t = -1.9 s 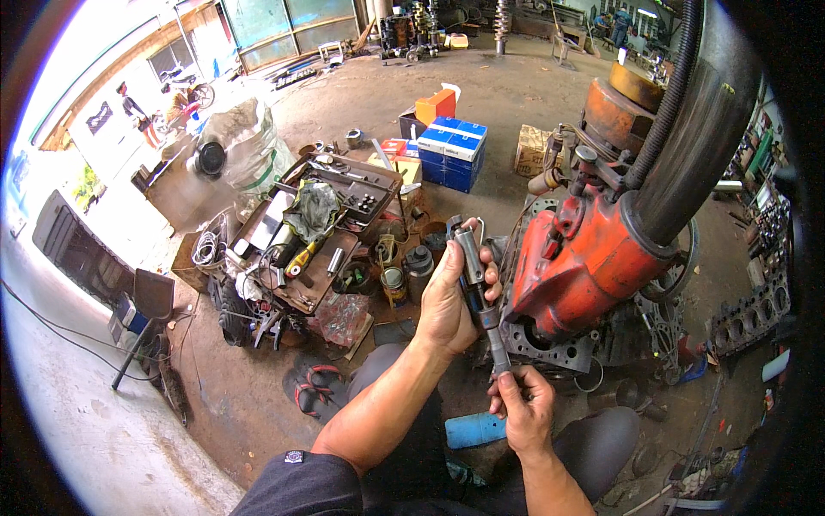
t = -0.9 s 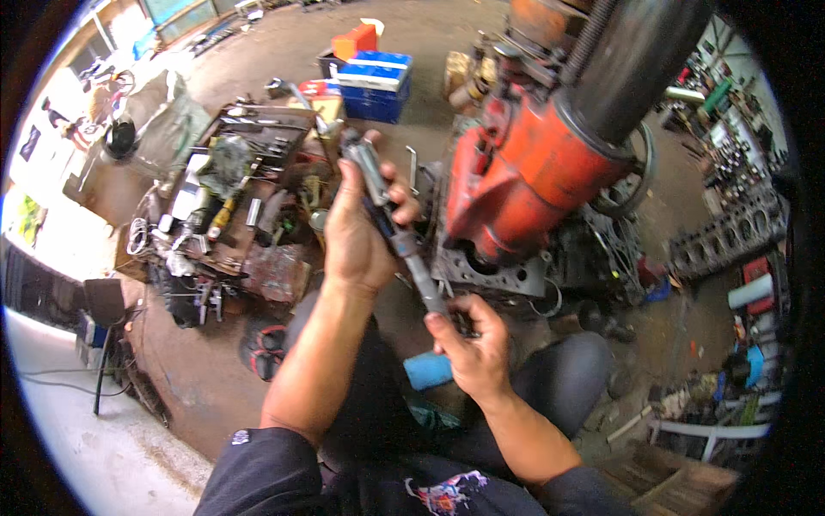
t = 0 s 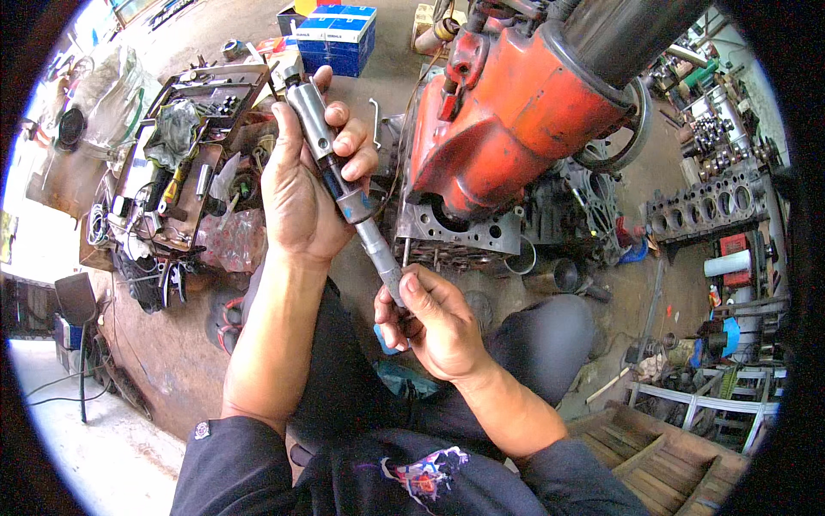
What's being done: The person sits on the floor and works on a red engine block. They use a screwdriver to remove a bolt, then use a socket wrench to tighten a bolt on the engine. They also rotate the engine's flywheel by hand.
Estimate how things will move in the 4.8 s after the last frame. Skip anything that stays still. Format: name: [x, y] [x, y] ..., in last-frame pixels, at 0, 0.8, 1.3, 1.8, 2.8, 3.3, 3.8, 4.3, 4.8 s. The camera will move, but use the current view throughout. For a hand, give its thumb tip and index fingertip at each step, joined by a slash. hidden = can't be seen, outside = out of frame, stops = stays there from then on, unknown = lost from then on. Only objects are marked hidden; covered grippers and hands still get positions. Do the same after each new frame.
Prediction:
metal micrometer tool with blue frame: [348, 197] [350, 198] [350, 201] [350, 199] [356, 201] [357, 202] [376, 143] [438, 183] [435, 178]
thin metal hex wrench: [406, 262] [408, 261] [409, 261] [408, 261] [410, 280] [411, 279] [480, 240] [471, 269] [468, 264]
right hand: [412, 278]/[385, 299] [412, 274]/[375, 298] [409, 277]/[379, 298] [399, 286]/[382, 288] [381, 300]/[394, 283] [374, 304]/[396, 281] [481, 252]/[479, 225] [468, 264]/[457, 254] [464, 262]/[455, 257]

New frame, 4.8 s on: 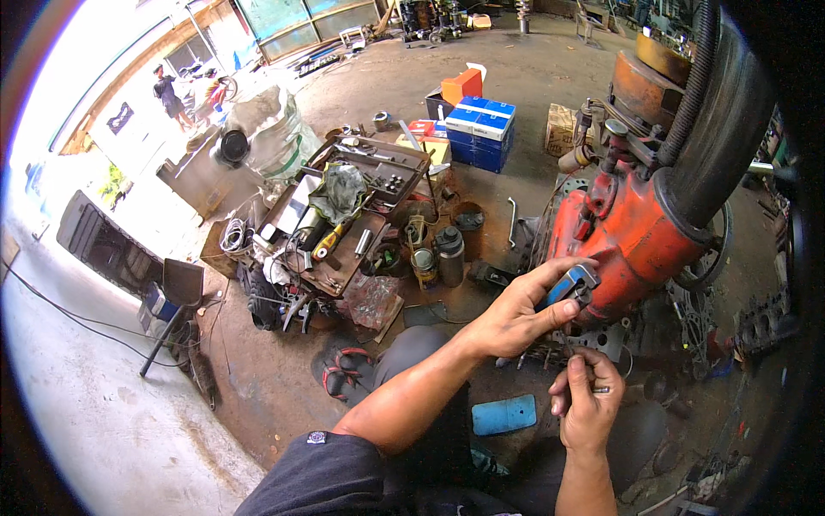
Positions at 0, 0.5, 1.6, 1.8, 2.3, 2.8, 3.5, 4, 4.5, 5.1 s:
metal micrometer tool with blue frame: [569, 292] [574, 307] [576, 311] [580, 314] [585, 319] [584, 319] [585, 323] [578, 318] [576, 318] [534, 319]
thin metal hex wrench: [577, 361] [582, 363] [592, 352] [596, 352] [601, 354] [600, 353] [598, 358] [598, 347] [593, 358] [569, 380]
left hand: [580, 311]/[589, 265] [584, 334]/[594, 276] [592, 317]/[576, 270] [594, 322]/[579, 272] [597, 329]/[583, 276] [599, 327]/[584, 276] [598, 332]/[584, 282] [592, 325]/[580, 277] [590, 327]/[576, 279] [501, 231]/[542, 218]
right hand: [575, 359]/[569, 354] [578, 359]/[569, 356] [573, 347]/[575, 335] [572, 347]/[579, 334] [572, 347]/[583, 338] [572, 348]/[583, 336] [571, 353]/[582, 343] [569, 352]/[579, 339] [564, 356]/[575, 343] [539, 375]/[544, 369]

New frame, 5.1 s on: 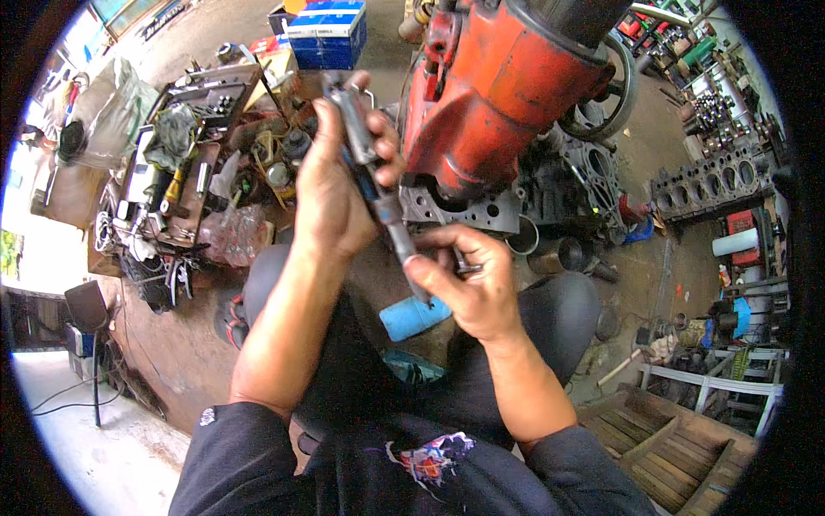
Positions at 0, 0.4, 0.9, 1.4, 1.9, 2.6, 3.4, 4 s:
metal micrometer tool with blue frame: [382, 197] [347, 190] [343, 193] [346, 193] [385, 171] [414, 184] [397, 183] [439, 196]
thin metal hex wrench: [454, 263] [404, 252] [393, 249] [395, 249] [464, 243] [462, 244] [459, 233] [469, 293]
left hand: [309, 103]/[367, 78] [262, 99]/[328, 62] [261, 99]/[329, 62] unknown
right hand: [409, 265]/[418, 256] [384, 277]/[387, 281] [392, 274]/[371, 298] [389, 277]/[374, 296] [416, 231]/[425, 220] [415, 233]/[432, 221] [447, 230]/[443, 201] [450, 268]/[443, 243]

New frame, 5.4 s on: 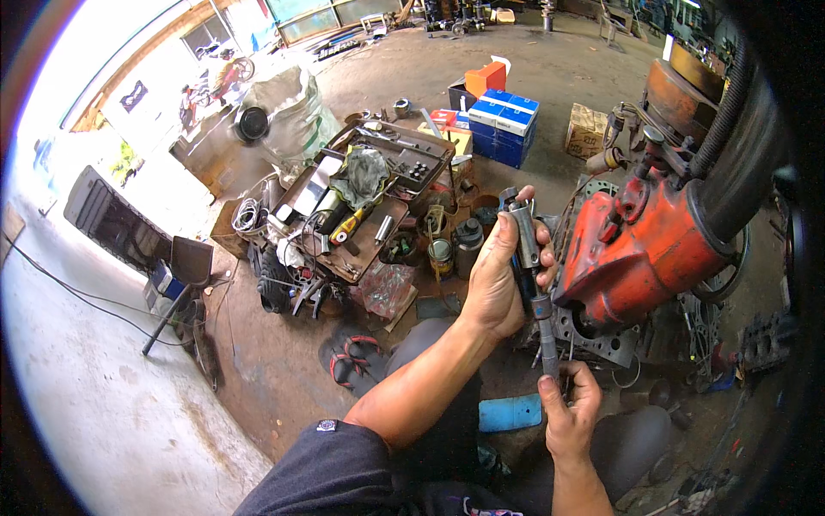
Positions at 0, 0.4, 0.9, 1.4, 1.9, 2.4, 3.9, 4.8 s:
metal micrometer tool with blue frame: [538, 295] [536, 297] [532, 302] [547, 296] [596, 317] [596, 299] [603, 313] [595, 325]
thin metal hex wrench: [569, 378] [560, 371] [548, 361] [605, 372] [593, 379] [610, 362] [610, 370] [586, 394]
left hand: [493, 214]/[526, 192] [493, 210]/[532, 194] [487, 205]/[538, 193] [540, 236]/[563, 212] [604, 344]/[620, 287] [613, 307]/[603, 263] [618, 324]/[614, 276] [606, 358]/[623, 294]
right hand: [541, 380]/[547, 382] [560, 371]/[534, 384] [553, 377]/[521, 388] [594, 360]/[591, 340] [587, 371]/[582, 360] [594, 353]/[600, 338] [589, 359]/[596, 339] [578, 381]/[587, 357]

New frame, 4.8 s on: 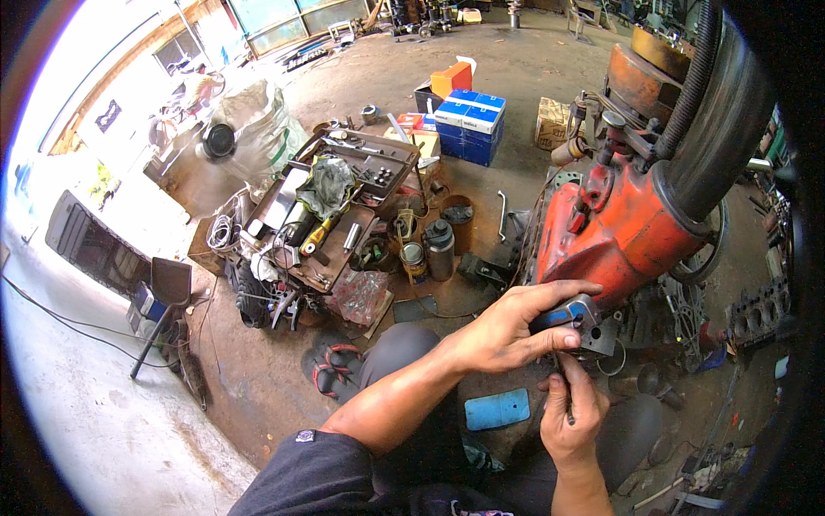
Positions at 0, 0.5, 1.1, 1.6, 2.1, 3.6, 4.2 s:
metal micrometer tool with blue frame: [565, 317] [574, 335] [573, 337] [563, 321] [519, 308] [504, 302] [502, 304]
thin metal hex wrench: [565, 387] [580, 392] [580, 392] [575, 385] [561, 377] hidden [504, 374]
left hand: [579, 351]/[593, 284] [573, 378]/[597, 308] [575, 377]/[597, 310] [574, 349]/[590, 284] [480, 227]/[513, 203] [455, 213]/[504, 191] [446, 212]/[501, 188]
right hand: [555, 375]/[562, 350] [570, 378]/[559, 365] [572, 378]/[559, 366] [580, 376]/[565, 363] [533, 380]/[536, 378] [521, 382]/[507, 389] [534, 376]/[501, 398]

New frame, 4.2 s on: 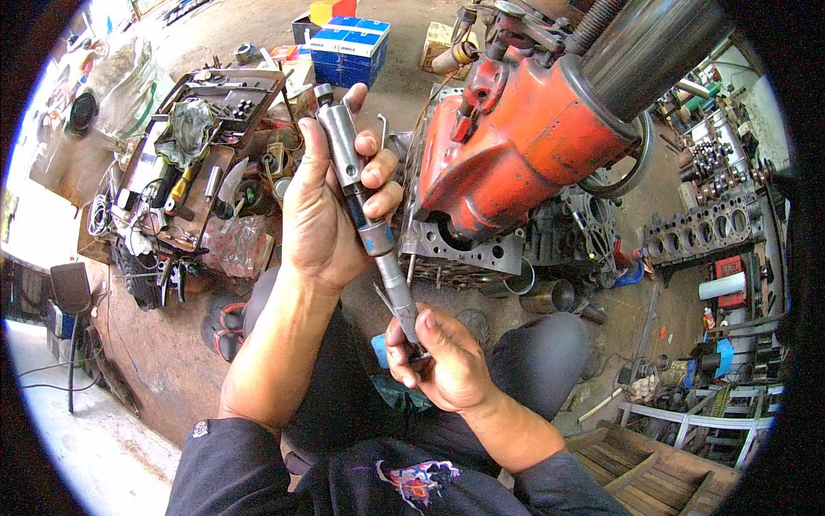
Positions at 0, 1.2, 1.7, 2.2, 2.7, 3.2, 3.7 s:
metal micrometer tool with blue frame: [371, 228] [467, 223] [465, 234] [472, 247] [474, 228] stops
thin metal hex wrench: [393, 313] [491, 302] [489, 305] [495, 312] [495, 288] stops
left hand: [288, 122]/[359, 88] [484, 270]/[485, 169] [481, 282]/[489, 175] [480, 280]/[494, 182] [500, 243]/[460, 166] [501, 252]/[466, 172] [501, 252]/[467, 175]
right hand: [430, 312]/[397, 342] [484, 296]/[470, 286] [484, 292]/[466, 286] [477, 296]/[462, 287] [461, 278]/[465, 264] stops

